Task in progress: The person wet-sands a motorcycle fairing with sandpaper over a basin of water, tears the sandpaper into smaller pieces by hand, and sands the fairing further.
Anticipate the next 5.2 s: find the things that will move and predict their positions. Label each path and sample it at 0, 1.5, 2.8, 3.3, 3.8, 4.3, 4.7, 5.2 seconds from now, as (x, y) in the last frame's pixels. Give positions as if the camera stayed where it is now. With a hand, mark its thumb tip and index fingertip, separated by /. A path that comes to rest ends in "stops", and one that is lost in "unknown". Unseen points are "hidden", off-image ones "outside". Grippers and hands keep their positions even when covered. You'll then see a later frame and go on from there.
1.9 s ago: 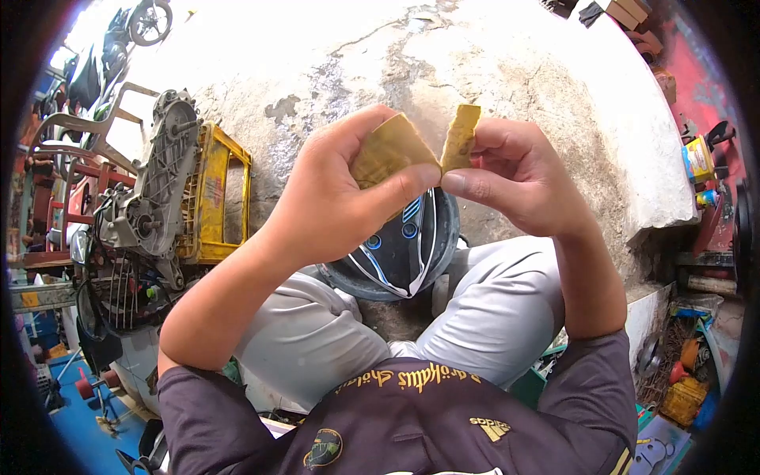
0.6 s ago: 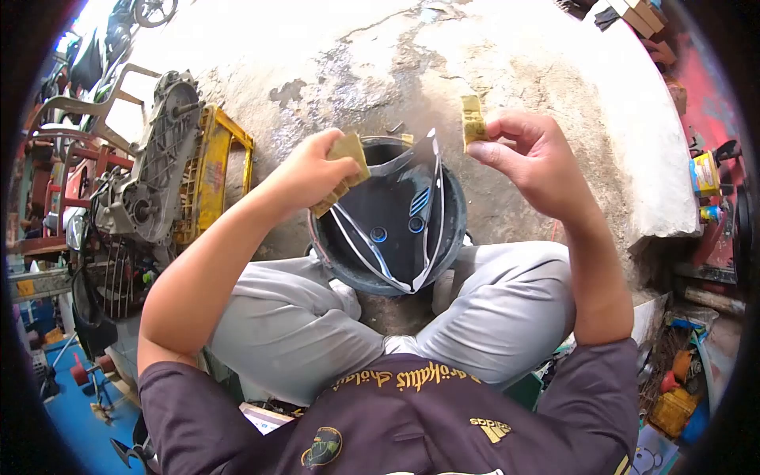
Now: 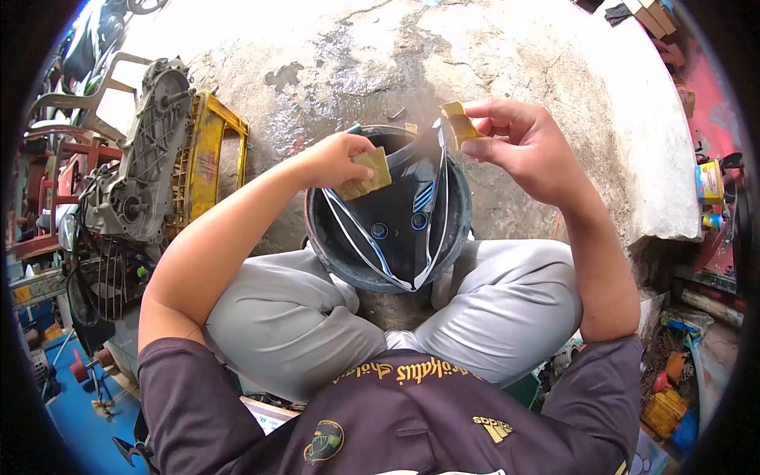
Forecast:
larger yellow sandpaper piece: (367, 173) (384, 194) stops
small yellow sandpaper strip: (460, 126) (469, 143) (453, 136) (454, 145) (466, 129) (441, 92) (455, 85) (478, 105)
left hand: (371, 178)/(375, 162) (397, 113)/(441, 131) (444, 126)/(432, 127) (432, 126)/(436, 133) (448, 130)/(451, 109) (436, 101)/(406, 55) (432, 95)/(391, 38) (428, 74)/(349, 26)
right hand: (466, 148)/(449, 119) (499, 155)/(485, 88) (485, 149)/(463, 58) (488, 140)/(476, 50) (480, 142)/(483, 53) (487, 116)/(497, 45) (499, 97)/(515, 28) (509, 107)/(516, 30)

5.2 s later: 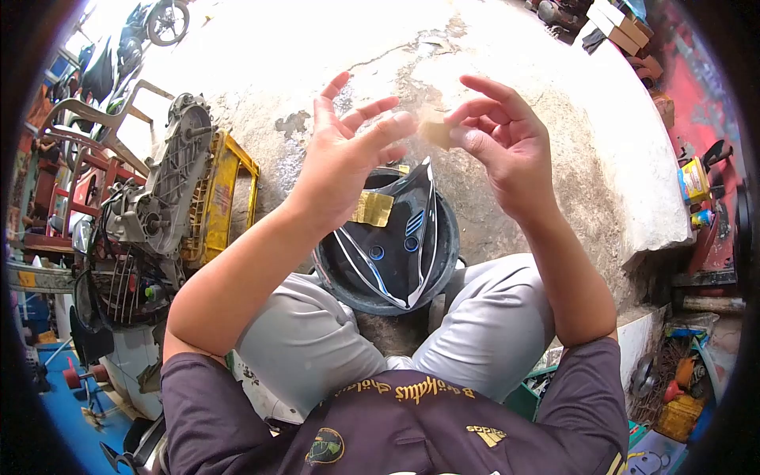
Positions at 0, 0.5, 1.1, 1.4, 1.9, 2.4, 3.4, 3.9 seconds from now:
small yellow sandpaper strip: (437, 134) (432, 142) (435, 148) (434, 150) (432, 144) (439, 136) (437, 149) (433, 142)
left hand: (400, 115)/(350, 83) (412, 140)/(391, 94) (417, 144)/(412, 112) (412, 138)/(407, 109) (408, 136)/(398, 98) (423, 153)/(407, 99) (418, 146)/(417, 115) (419, 146)/(415, 110)
right hand: (459, 133)/(459, 78) (464, 142)/(456, 83) (462, 147)/(462, 74) (467, 149)/(464, 74) (459, 149)/(472, 63) (461, 143)/(489, 59) (458, 152)/(492, 57) (448, 154)/(477, 62)

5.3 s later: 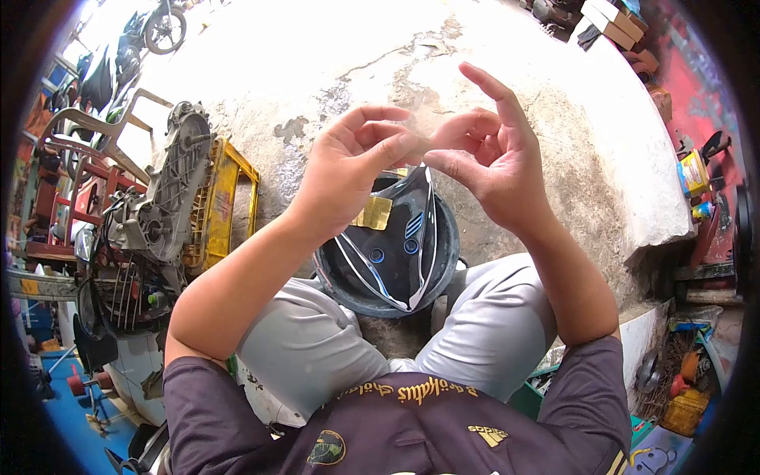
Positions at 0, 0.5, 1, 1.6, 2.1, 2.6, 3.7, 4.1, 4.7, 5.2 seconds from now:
small yellow sandpaper strip: (424, 147) (421, 146) (425, 142) (429, 141) (404, 118) (439, 126) (414, 176) hidden hidden hidden
left hand: (405, 138)/(404, 115) (403, 133)/(403, 113) (411, 134)/(409, 114) (418, 146)/(412, 112) (395, 124)/(373, 88) (412, 146)/(423, 107) (353, 234)/(379, 200) (370, 246)/(385, 198) (365, 248)/(384, 202) (365, 246)/(389, 195)
right hand: (433, 162)/(456, 68) (436, 153)/(460, 67) (443, 148)/(473, 59) (443, 146)/(486, 54) (434, 143)/(431, 130) (454, 118)/(438, 120) (416, 177)/(416, 175) (422, 171)/(422, 169) stops

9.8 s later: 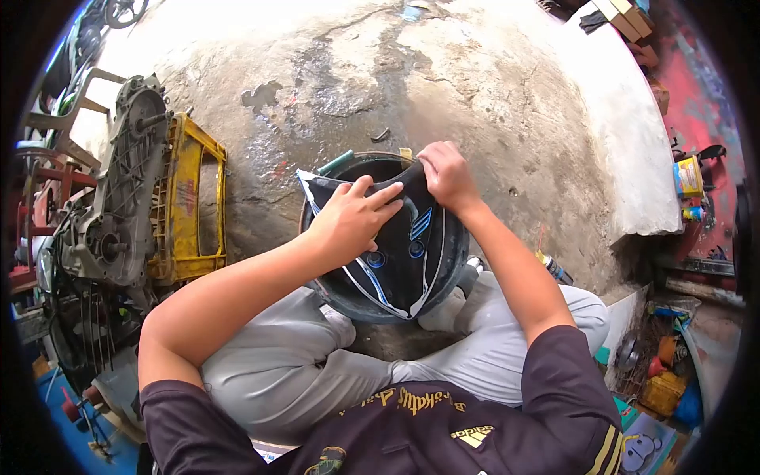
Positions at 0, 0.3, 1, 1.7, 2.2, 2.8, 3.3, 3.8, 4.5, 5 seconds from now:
left hand: (366, 247)/(397, 204) (366, 247)/(399, 205) (366, 249)/(399, 205) (365, 249)/(397, 205) (367, 249)/(397, 204) (367, 249)/(397, 204) (367, 249)/(398, 204) (367, 249)/(398, 204) (358, 246)/(375, 208) (359, 244)/(381, 201)
right hand: (423, 160)/(422, 157) (431, 154)/(428, 152) (429, 158)/(424, 158) (433, 154)/(430, 154) (435, 151)/(433, 149) (425, 161)/(423, 160) (429, 155)/(427, 154) (431, 152)/(429, 151) (393, 194)/(388, 190) (429, 156)/(427, 153)

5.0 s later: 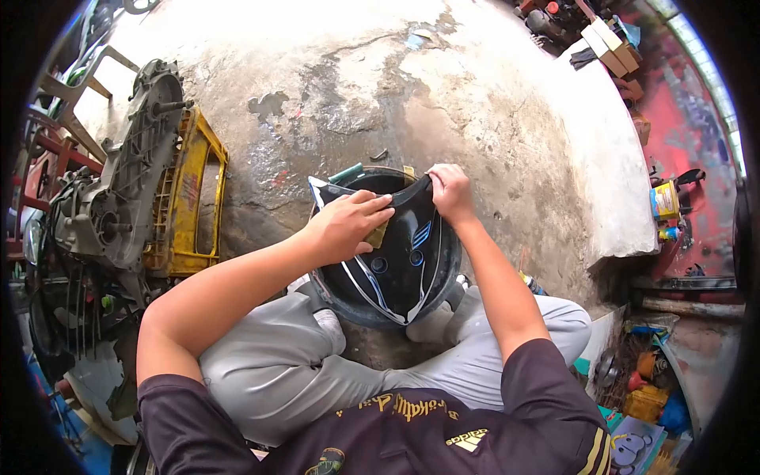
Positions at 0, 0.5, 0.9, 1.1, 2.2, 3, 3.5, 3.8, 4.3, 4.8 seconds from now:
right hand: (432, 174)/(429, 172) (439, 170)/(437, 168) (431, 173)/(429, 172) (436, 170)/(434, 170) (427, 181)/(423, 178) (430, 177)/(428, 175) (434, 178)/(430, 176) (435, 174)/(432, 173) (433, 174)/(430, 172) (432, 175)/(443, 155)

